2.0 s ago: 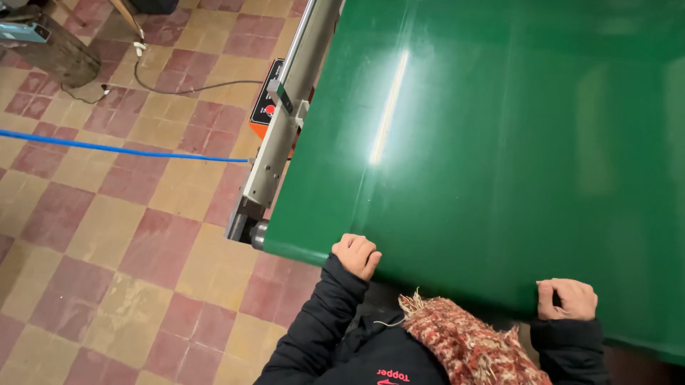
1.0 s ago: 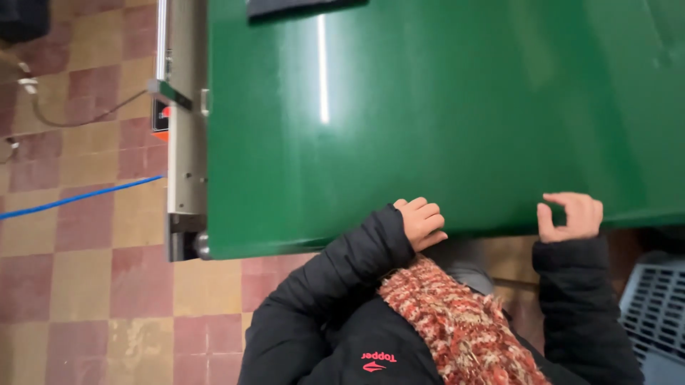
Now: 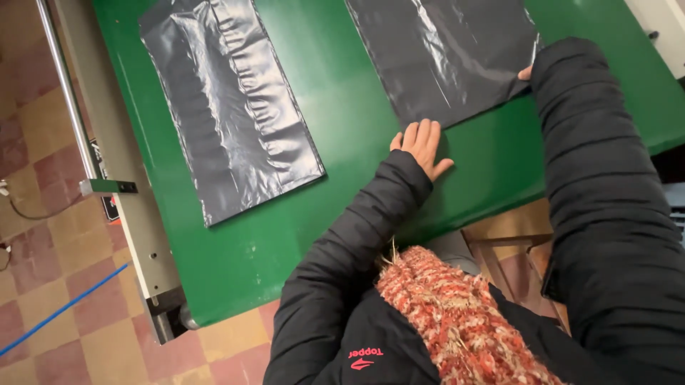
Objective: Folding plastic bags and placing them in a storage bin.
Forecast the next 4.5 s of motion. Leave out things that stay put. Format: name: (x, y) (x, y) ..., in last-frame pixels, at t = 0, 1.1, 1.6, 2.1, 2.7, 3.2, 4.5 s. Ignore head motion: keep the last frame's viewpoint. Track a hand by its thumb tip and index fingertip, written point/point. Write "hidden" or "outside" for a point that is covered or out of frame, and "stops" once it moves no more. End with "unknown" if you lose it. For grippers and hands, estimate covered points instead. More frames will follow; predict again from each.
black plastic bag: (444, 43) (474, 59) (477, 109) (472, 87) (466, 107) (491, 119) (444, 139)
left hand: (449, 163)/(433, 122) (421, 160)/(419, 154) (382, 72)/(387, 80) (412, 78)/(397, 71) (368, 103)/(394, 105) (447, 185)/(443, 184) (312, 147)/(307, 137)
right hand: (517, 72)/(566, 46) (576, 108)/(570, 101) (555, 58)/(570, 45) (509, 42)/(530, 11) (529, 133)/(521, 124) (446, 183)/(434, 168) (318, 151)/(306, 135)

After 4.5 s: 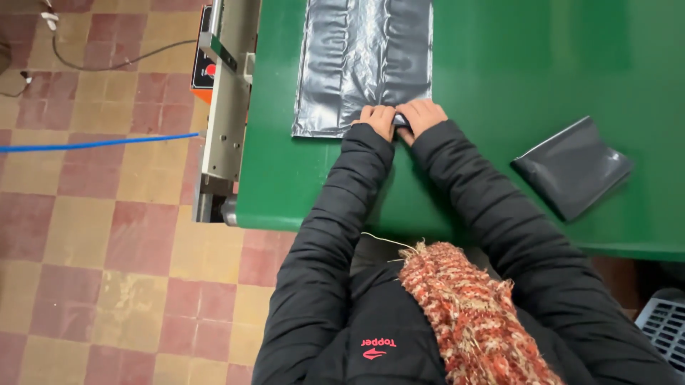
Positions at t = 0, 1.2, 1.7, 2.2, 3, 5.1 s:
black plastic bag: (366, 59) (435, 112) (421, 126) (414, 131) (438, 144) hidden
left hand: (391, 123)/(391, 112) (379, 62)/(371, 55) (335, 86)/(380, 104) (356, 176)/(361, 149) (408, 138)/(390, 124) (516, 184)/(518, 172)
right hand: (402, 129)/(398, 108) (476, 83)/(492, 55) (479, 122)/(474, 116) (442, 179)/(435, 162) (435, 179)/(433, 177) unknown

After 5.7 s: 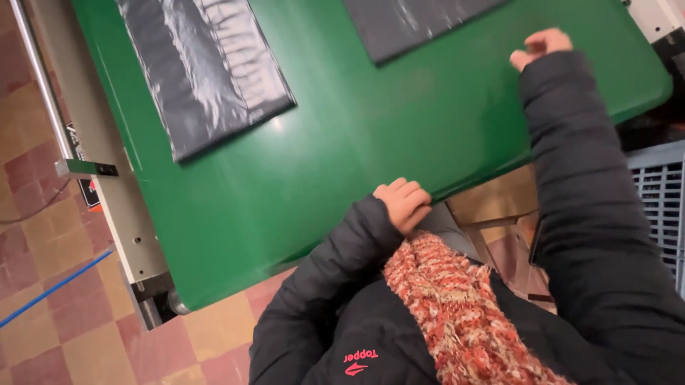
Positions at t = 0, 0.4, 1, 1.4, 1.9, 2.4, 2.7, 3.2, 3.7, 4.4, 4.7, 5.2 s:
black plastic bag: (417, 19) (417, 19) (416, 54) (448, 162) (435, 137) (445, 148) (435, 176) (447, 174) (468, 161) (467, 168) stops
black plastic bag: (205, 64) (205, 64) (205, 64) (205, 64) (205, 64) (205, 64) (205, 64) (205, 64) (205, 64) (210, 214) (187, 237) (247, 190)
left hand: (426, 210)/(423, 202) (434, 175)/(425, 139) (437, 140)/(419, 128) (401, 232)/(399, 224) (352, 101)/(343, 93) (387, 116)/(368, 101) (338, 143)/(379, 135) (400, 218)/(391, 198) (417, 142)/(415, 156) (324, 216)/(300, 193) (301, 214)/(295, 207) (260, 178)/(253, 170)
right hand: (516, 59)/(531, 43) (497, 75)/(543, 48) (501, 35)/(531, 6) (579, 215)/(561, 183) (491, 68)/(506, 59) unknown

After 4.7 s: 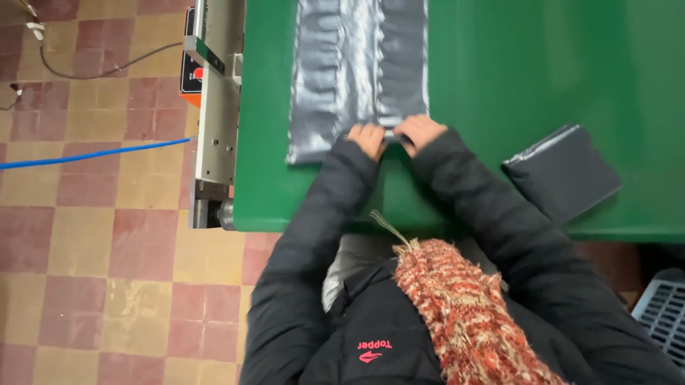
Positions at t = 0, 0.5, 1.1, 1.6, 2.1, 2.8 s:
black plastic bag: (360, 70) (430, 62) (422, 55) (415, 60) (428, 74) (451, 93)
left hand: (380, 145)/(379, 135) (361, 93)/(356, 82) (370, 39)/(357, 29) (335, 68)/(373, 74) (362, 146)/(362, 133) (409, 104)/(391, 98)
right hand: (405, 145)/(400, 128) (502, 111)/(504, 102) (452, 49)/(463, 23) (462, 93)/(456, 88) (427, 149)/(419, 127) (440, 136)/(435, 137)

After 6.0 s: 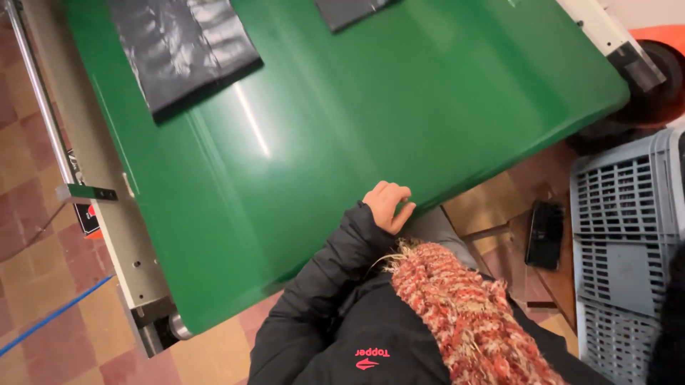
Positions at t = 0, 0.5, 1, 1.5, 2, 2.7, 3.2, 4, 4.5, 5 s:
black plastic bag: (351, 11) (351, 11) (405, 30) (422, 50) (421, 94) (414, 84) (430, 112) (450, 126) (429, 130) (429, 130)
black plastic bag: (182, 45) (182, 45) (182, 45) (182, 45) (182, 45) (182, 45) (182, 45) (182, 45) (219, 109) (222, 117)
left hand: (410, 205)/(406, 197) (436, 180)/(427, 145) (431, 141)/(409, 108) (390, 151)/(388, 148) (343, 65)/(344, 69) (396, 94)/(393, 84) (366, 145)/(345, 122) (415, 126)/(403, 128) (301, 175)/(265, 143) (283, 159)/(269, 150)
right hand: (605, 213)/(624, 199) (495, 69)/(521, 51) (473, 53)/(498, 35) (528, 101)/(524, 97) (481, 49)/(496, 37) (444, 45)/(453, 29) (490, 145)/(481, 135) (465, 153)/(460, 137) (343, 122)/(332, 112) (297, 147)/(289, 138)

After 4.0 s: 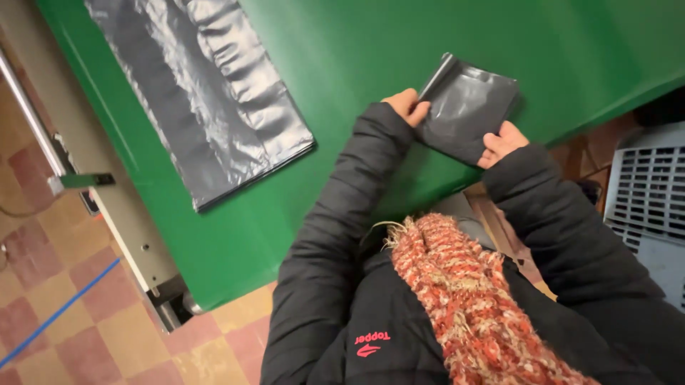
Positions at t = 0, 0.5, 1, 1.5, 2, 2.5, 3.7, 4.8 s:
black plastic bag: (468, 110) (443, 121) (443, 121) (443, 121) (443, 121) (443, 121) (443, 121) (472, 106)
black plastic bag: (203, 94) (222, 100) (232, 103) (278, 143) (313, 124) (292, 152) (348, 146) (453, 97)
left hand: (428, 106)/(415, 108) (305, 167)/(265, 135) (286, 149)/(270, 140) (229, 185)/(227, 181) (235, 98)/(228, 100) (215, 156)/(255, 137) (320, 140)/(304, 134) (432, 101)/(432, 84)
right hand: (486, 135)/(480, 116) (347, 108)/(335, 95) (300, 136)/(291, 127) (380, 136)/(380, 120) (316, 63)/(310, 32) (327, 122)/(319, 125) (367, 166)/(363, 166) (457, 104)/(466, 56)

